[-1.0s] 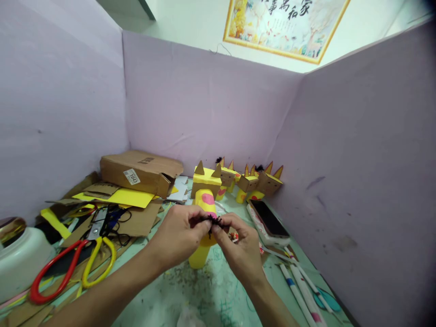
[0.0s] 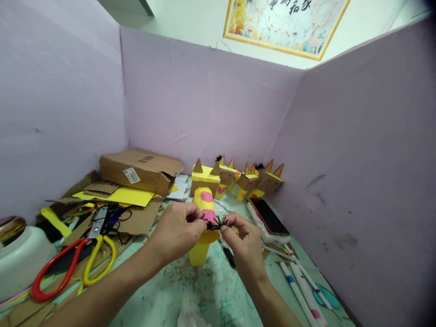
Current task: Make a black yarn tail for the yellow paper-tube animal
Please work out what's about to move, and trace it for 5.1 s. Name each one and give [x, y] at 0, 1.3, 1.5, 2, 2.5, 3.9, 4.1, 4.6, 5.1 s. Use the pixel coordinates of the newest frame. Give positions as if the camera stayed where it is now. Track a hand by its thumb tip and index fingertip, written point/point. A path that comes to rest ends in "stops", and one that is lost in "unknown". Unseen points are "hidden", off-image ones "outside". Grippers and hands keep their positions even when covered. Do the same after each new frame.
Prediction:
black yarn tail: [213, 225] [210, 232] [210, 234] [212, 238] [206, 228] [205, 218] [209, 222] [209, 223] [207, 219]
left hand: [199, 222]/[198, 231] [199, 234]/[197, 240] [200, 240]/[199, 249] [187, 228]/[197, 227] [216, 232]/[219, 238] [207, 219]/[209, 223] [207, 219]/[210, 223] [207, 219]/[212, 223] [209, 216]/[214, 221]
right hand: [223, 226]/[223, 231] [220, 239]/[215, 218] [216, 242]/[214, 241] [250, 235]/[248, 232] [216, 238]/[216, 231] [212, 222]/[209, 222] [220, 224]/[215, 226] [217, 225]/[217, 230] [214, 223]/[210, 224]

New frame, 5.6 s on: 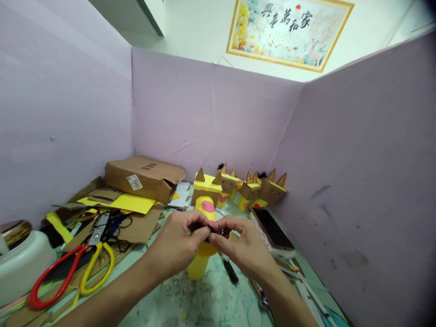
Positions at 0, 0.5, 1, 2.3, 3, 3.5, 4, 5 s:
left hand: [208, 228]/[213, 232] [208, 229]/[208, 237] [201, 228]/[197, 237] [207, 227]/[211, 229] [209, 233]/[207, 241] [207, 230]/[206, 242] [207, 241]/[209, 232] [207, 230]/[206, 238]
right hand: [212, 234]/[209, 233] [215, 229]/[211, 232] [229, 232]/[230, 235] [212, 231]/[209, 231] [220, 234]/[218, 232] [208, 244]/[209, 233] [216, 236]/[213, 238] [206, 236]/[207, 234]

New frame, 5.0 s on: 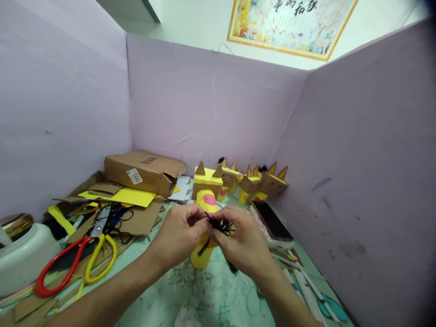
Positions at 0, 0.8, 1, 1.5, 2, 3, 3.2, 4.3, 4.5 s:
black yarn tail: [215, 225] [213, 227] [214, 230] [214, 230] [209, 232] stops
left hand: [207, 221]/[206, 229] [207, 221]/[208, 231] [204, 221]/[205, 229] [200, 230]/[196, 240] [205, 220]/[207, 229] [205, 220]/[206, 231] stops
right hand: [206, 228]/[207, 226] [216, 222]/[214, 226] [223, 222]/[221, 225] [221, 221]/[221, 224] [213, 224]/[210, 227] stops

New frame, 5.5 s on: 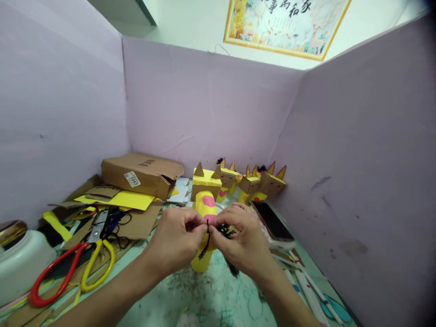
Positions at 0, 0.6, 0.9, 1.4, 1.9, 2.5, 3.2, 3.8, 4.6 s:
left hand: [203, 226]/[203, 237] [200, 228]/[203, 236] [206, 222]/[208, 231] [202, 228]/[206, 237] [199, 227]/[202, 233] [201, 226]/[204, 232] [206, 218]/[207, 229] [194, 222]/[196, 232] [194, 228]/[193, 239]
right hand: [212, 227]/[210, 232] [219, 229]/[217, 232] [216, 223]/[210, 223] [217, 229]/[217, 235] [220, 226]/[219, 231] [219, 227]/[215, 231] [212, 228]/[211, 229] [215, 227]/[213, 234] [221, 228]/[220, 232]

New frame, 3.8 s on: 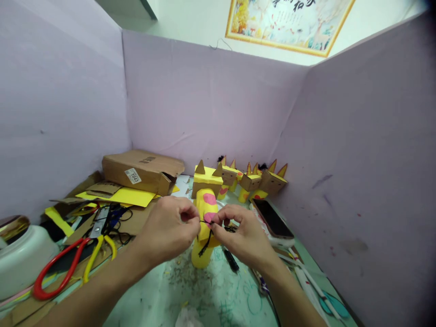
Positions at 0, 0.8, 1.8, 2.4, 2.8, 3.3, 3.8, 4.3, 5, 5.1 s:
left hand: [195, 218]/[197, 229] [195, 225]/[194, 235] [202, 216]/[198, 229] [199, 211]/[185, 224] [194, 211]/[181, 223] [206, 224]/[212, 227] [206, 216]/[209, 227] [206, 219]/[209, 229] [203, 219]/[210, 230] [204, 220]/[207, 232]
right hand: [216, 224]/[213, 230] [221, 225]/[221, 229] [212, 219]/[214, 227] [214, 221]/[219, 225] [219, 218]/[224, 220] [213, 219]/[219, 219] [215, 217]/[216, 212] [216, 220]/[218, 217] stops

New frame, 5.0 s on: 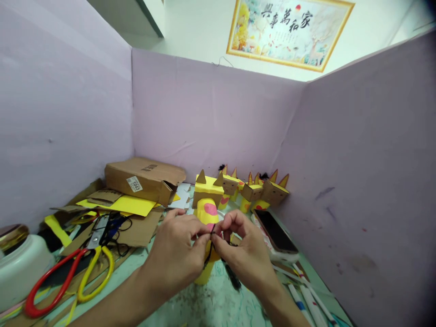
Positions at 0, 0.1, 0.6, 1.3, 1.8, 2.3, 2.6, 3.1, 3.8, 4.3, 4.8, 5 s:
black yarn tail: [212, 243] [211, 242] [216, 243] [217, 245] [217, 243] [217, 245] [215, 245] [218, 246] [218, 246] [221, 246] [223, 250] [220, 246]
left hand: [205, 232]/[212, 243] [206, 233]/[209, 246] [203, 233]/[206, 246] [211, 233]/[208, 249] [207, 234]/[207, 249] [203, 236]/[203, 248] [208, 235]/[207, 249] [207, 234]/[208, 246] [210, 237]/[220, 227] [207, 218]/[209, 228] [212, 246]/[226, 251] [209, 262]/[226, 271]
right hand: [215, 234]/[223, 231] [215, 234]/[223, 231] [223, 236]/[227, 229] [218, 234]/[211, 223] [222, 233]/[220, 239] [225, 228]/[222, 230] [216, 235]/[209, 233] [217, 231]/[211, 231] [219, 224]/[222, 207] [241, 211]/[242, 204] [232, 247]/[231, 227] [222, 257]/[231, 230]

